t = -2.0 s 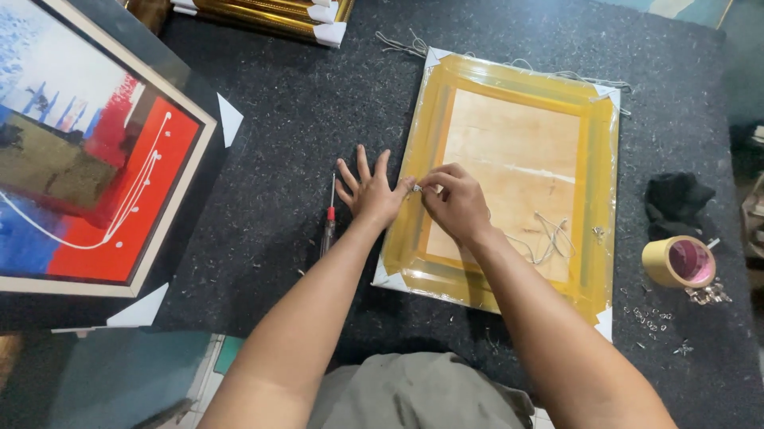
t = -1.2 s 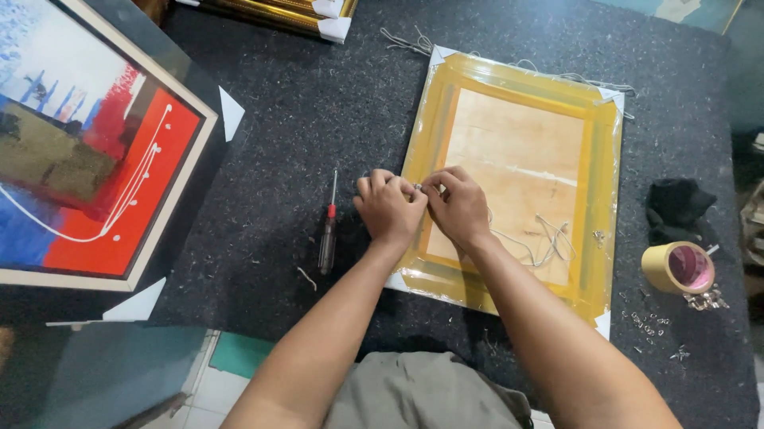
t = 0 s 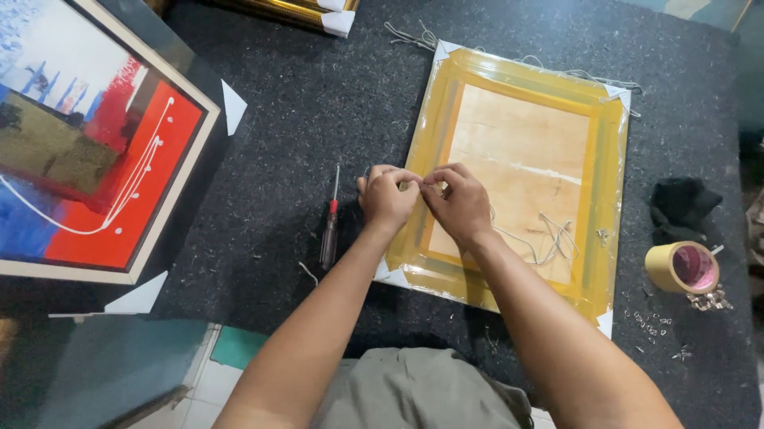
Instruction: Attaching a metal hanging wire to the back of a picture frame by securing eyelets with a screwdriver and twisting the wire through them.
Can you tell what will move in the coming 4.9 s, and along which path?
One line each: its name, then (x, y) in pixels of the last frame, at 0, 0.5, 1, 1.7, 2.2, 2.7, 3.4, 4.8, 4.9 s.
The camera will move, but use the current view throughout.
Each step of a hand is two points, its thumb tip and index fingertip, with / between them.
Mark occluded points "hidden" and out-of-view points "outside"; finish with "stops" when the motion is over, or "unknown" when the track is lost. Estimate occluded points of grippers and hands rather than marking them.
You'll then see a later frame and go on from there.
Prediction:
right hand: (424, 189)/(429, 183) (429, 184)/(429, 181) (428, 194)/(435, 179) (425, 197)/(440, 189) (430, 192)/(438, 183) (434, 196)/(447, 188) (430, 193)/(446, 190) (426, 186)/(430, 184) (427, 185)/(430, 184)

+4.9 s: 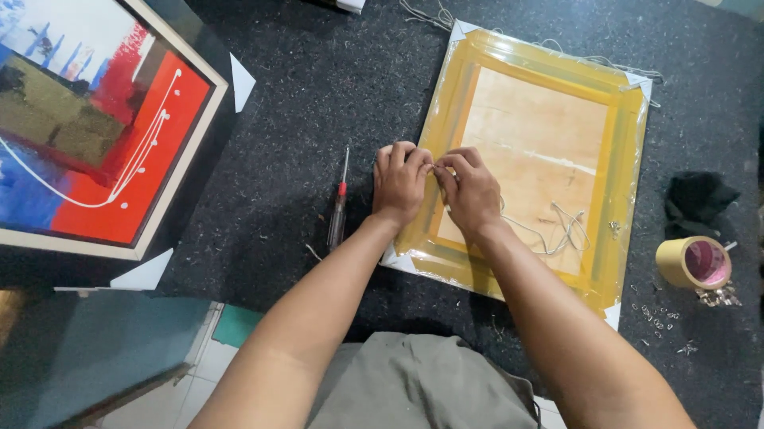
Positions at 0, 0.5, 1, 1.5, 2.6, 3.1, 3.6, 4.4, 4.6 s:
thin pale hanging cord: (542, 241) (542, 240) (542, 240) (542, 240) (541, 239) (541, 241) (540, 241) (536, 232) (521, 235)
left hand: (431, 165)/(426, 166) (433, 172)/(432, 167) (431, 171)/(429, 171) (428, 175)/(426, 174) (428, 172)/(428, 168) (429, 175)/(427, 171) (427, 162)/(415, 146) stops
right hand: (438, 167)/(441, 166) (442, 166)/(447, 166) (437, 172)/(442, 169) (433, 179)/(443, 173) (438, 170)/(438, 170) (437, 173)/(439, 170) (438, 182)/(439, 167) (439, 182)/(436, 191) (474, 177)/(465, 196)

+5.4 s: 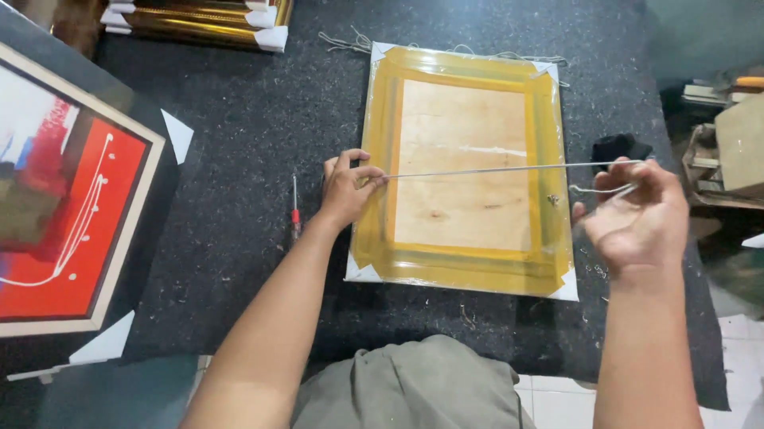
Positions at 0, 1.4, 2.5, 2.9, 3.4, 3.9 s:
thin pale hanging cord: (537, 167) (523, 221) (497, 213) stops
left hand: (385, 180)/(383, 180) (630, 242)/(624, 234) (556, 176)/(550, 179) (558, 159)/(556, 161) (556, 158)/(556, 161) (550, 156)/(549, 160)
right hand: (639, 167)/(643, 178) (628, 237)/(617, 242) (586, 186)/(576, 179) (633, 173)/(616, 167) (590, 185)/(583, 177) (584, 199)/(588, 178)

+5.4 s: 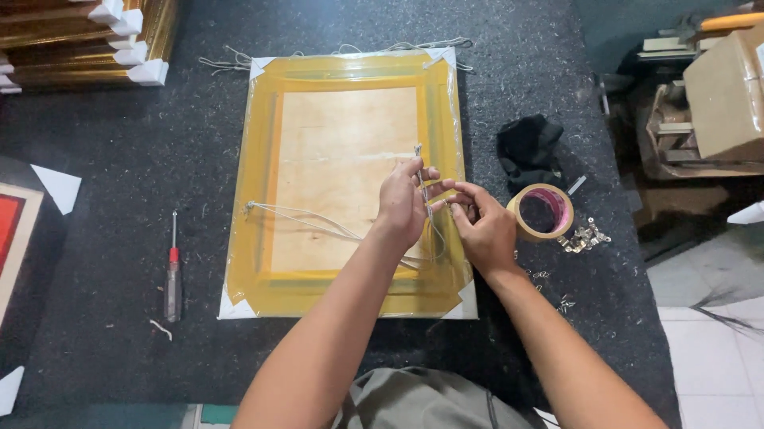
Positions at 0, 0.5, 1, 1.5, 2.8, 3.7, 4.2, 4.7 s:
left hand: (417, 160)/(420, 168) (432, 158)/(439, 164) (419, 161)/(426, 164) (439, 156)/(440, 162) (400, 138)/(421, 157) (426, 184)/(420, 173) (421, 172)/(412, 161) (431, 168)/(424, 154)
right hand: (454, 207)/(454, 184) (458, 207)/(456, 186) (452, 207)/(453, 185) (456, 207)/(455, 186) (535, 188)/(511, 177) (463, 204)/(463, 190) (501, 182)/(488, 177) (530, 176)/(510, 173)

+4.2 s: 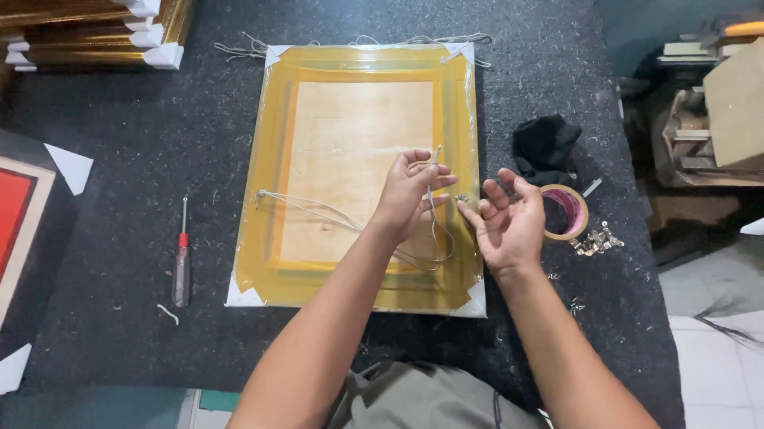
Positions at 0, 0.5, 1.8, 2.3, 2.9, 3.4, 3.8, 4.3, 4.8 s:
left hand: (437, 168)/(428, 156) (448, 164)/(441, 149) (446, 170)/(439, 158) (457, 208)/(458, 195) (455, 209)/(456, 203) (454, 206)/(455, 200) (454, 205)/(450, 203) (447, 196)/(448, 197) (450, 206)/(449, 206)
right hand: (519, 181)/(505, 176) (550, 176)/(528, 172) (474, 194)/(473, 176) (477, 197)/(472, 189) (466, 201)/(465, 214) (462, 206)/(461, 214) (475, 201)/(467, 197) (471, 209)/(468, 198) (469, 210)/(465, 200)

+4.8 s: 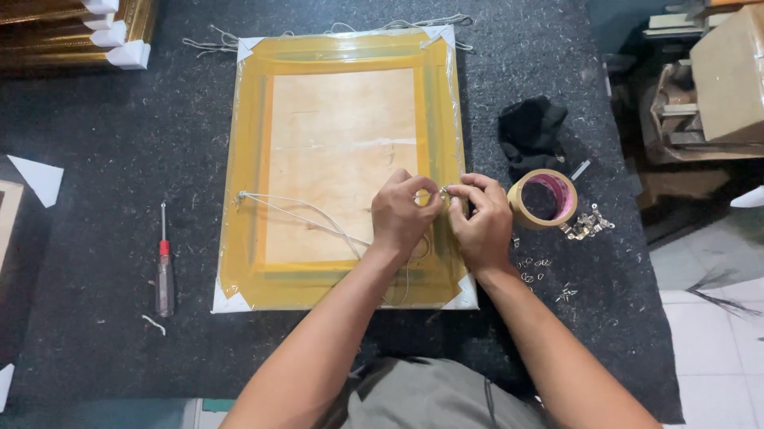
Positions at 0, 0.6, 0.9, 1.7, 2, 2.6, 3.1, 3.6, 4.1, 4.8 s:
right hand: (455, 199)/(450, 190) (456, 200)/(452, 191) (455, 200)/(450, 192) (452, 192)/(452, 183) (452, 192)/(450, 183) (449, 185)/(452, 185) (451, 194)/(452, 186) (452, 194)/(450, 186) (448, 188)/(446, 180) (470, 191)/(469, 178)

